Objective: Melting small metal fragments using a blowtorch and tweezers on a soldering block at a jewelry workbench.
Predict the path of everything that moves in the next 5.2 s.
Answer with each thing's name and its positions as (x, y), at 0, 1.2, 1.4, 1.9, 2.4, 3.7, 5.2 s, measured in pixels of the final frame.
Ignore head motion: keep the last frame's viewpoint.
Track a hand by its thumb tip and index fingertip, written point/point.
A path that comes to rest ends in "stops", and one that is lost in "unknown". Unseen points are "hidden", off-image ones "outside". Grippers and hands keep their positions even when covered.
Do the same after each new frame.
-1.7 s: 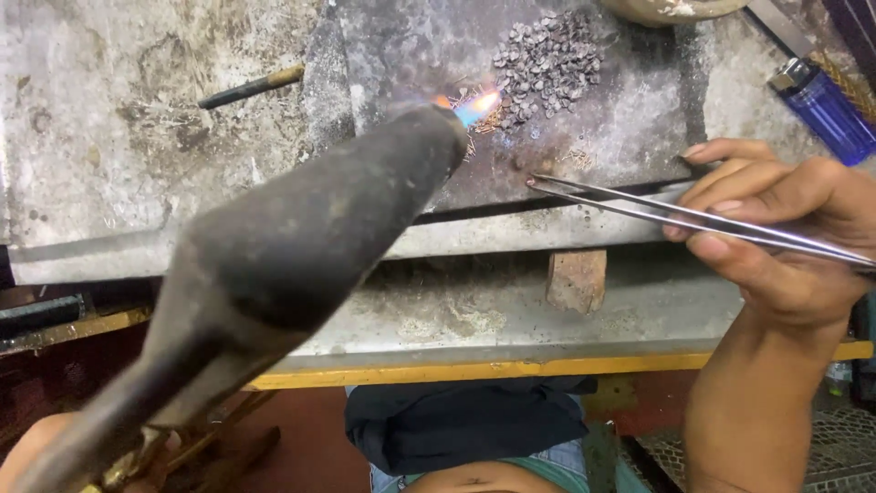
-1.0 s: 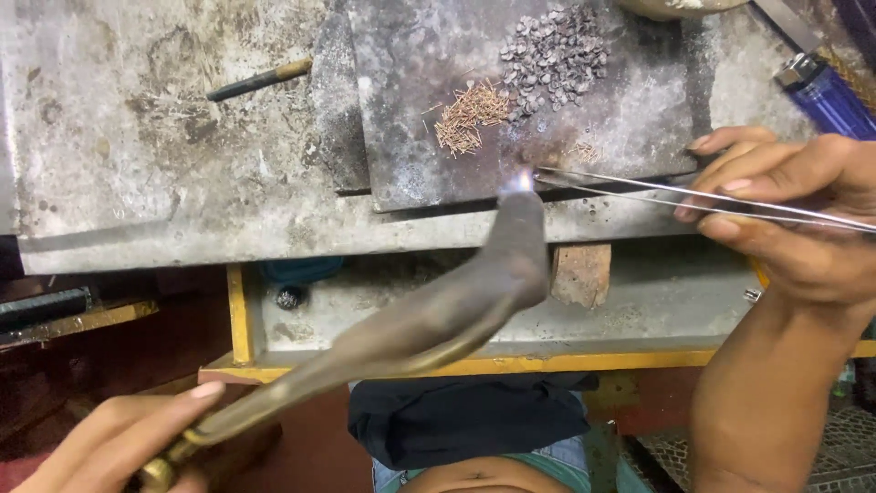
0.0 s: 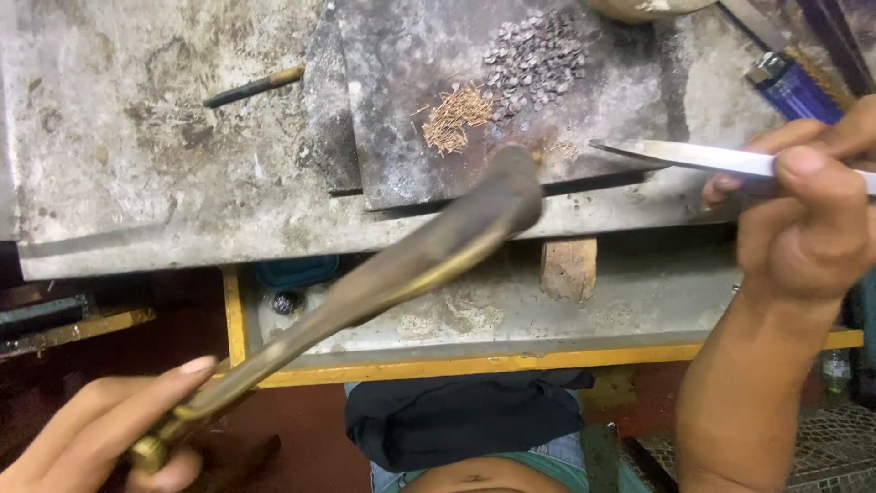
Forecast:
brass and steel blowtorch: (363, 290) (228, 247) (244, 246) (269, 230) (356, 298) (414, 305) (185, 212)
long steel tweezers: (739, 163) (751, 148) (752, 148) (680, 28) (735, 178) (695, 188) hidden
left hand: (185, 438)/(210, 364) (157, 448)/(151, 382) (160, 446)/(156, 376) (164, 478)/(168, 373) (167, 462)/(206, 387) (198, 431)/(245, 378) (107, 366)/(140, 344)
right hand: (794, 161)/(807, 160) (766, 128)/(793, 157) (765, 127)/(793, 156) outside/(677, 25) (734, 181)/(764, 183) (705, 205)/(736, 181) outside

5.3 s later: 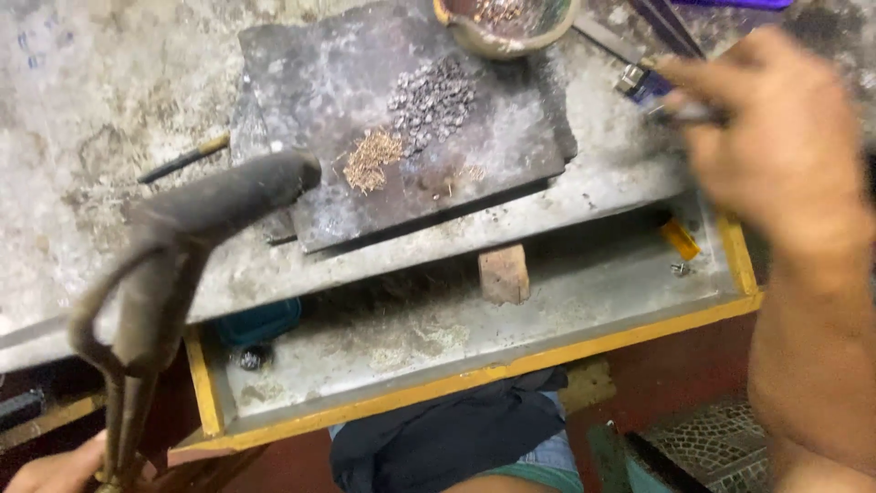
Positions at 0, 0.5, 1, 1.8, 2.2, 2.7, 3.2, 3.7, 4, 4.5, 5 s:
brass and steel blowtorch: (162, 281) (272, 294) (303, 304) (281, 320) (265, 312) (260, 317) (259, 316) (243, 325) (243, 320) (320, 338) (362, 348)
long steel tweezers: (701, 112) (665, 152) (573, 272) (667, 131) (645, 147) (610, 172) (585, 114) (475, 57) (504, 73) (591, 193) (601, 188)
blue lighter: (654, 92) (661, 120) (536, 235) (642, 107) (648, 100) stops
left hand: (131, 476)/(143, 448) (175, 486)/(165, 410) outside/(191, 422) outside/(151, 443) outside/(136, 441) outside/(144, 447) outside/(133, 447) outside/(111, 462) outside/(123, 447) outside/(170, 438) (186, 486)/(202, 424)
right hand: (677, 108)/(669, 66) (655, 142)/(665, 96) (486, 219)/(467, 176) (640, 111)/(650, 78) unknown

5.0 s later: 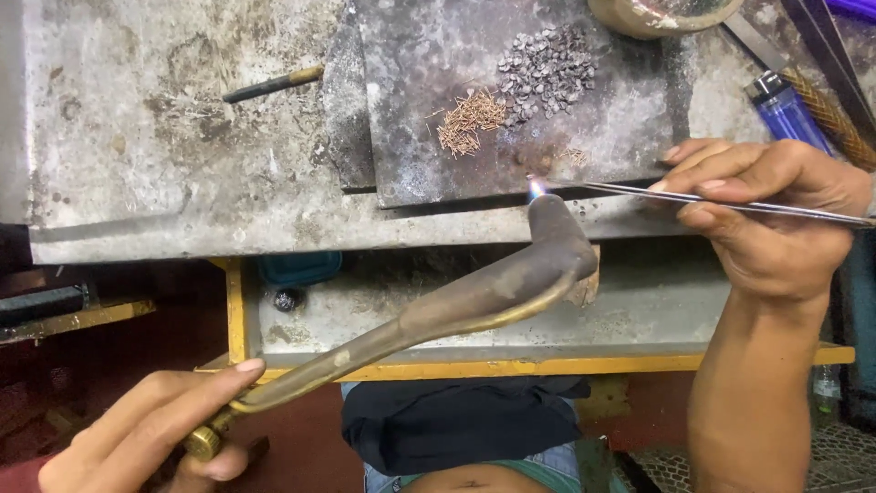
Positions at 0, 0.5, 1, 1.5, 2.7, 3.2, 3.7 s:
long steel tweezers: (723, 203) (717, 202) (697, 197) (696, 199) (681, 196) stops
left hand: (232, 416)/(259, 360) (237, 416)/(260, 358) (228, 411)/(263, 360) (222, 429)/(241, 367) (216, 413)/(258, 354) (224, 413)/(257, 354) (208, 450)/(224, 382)

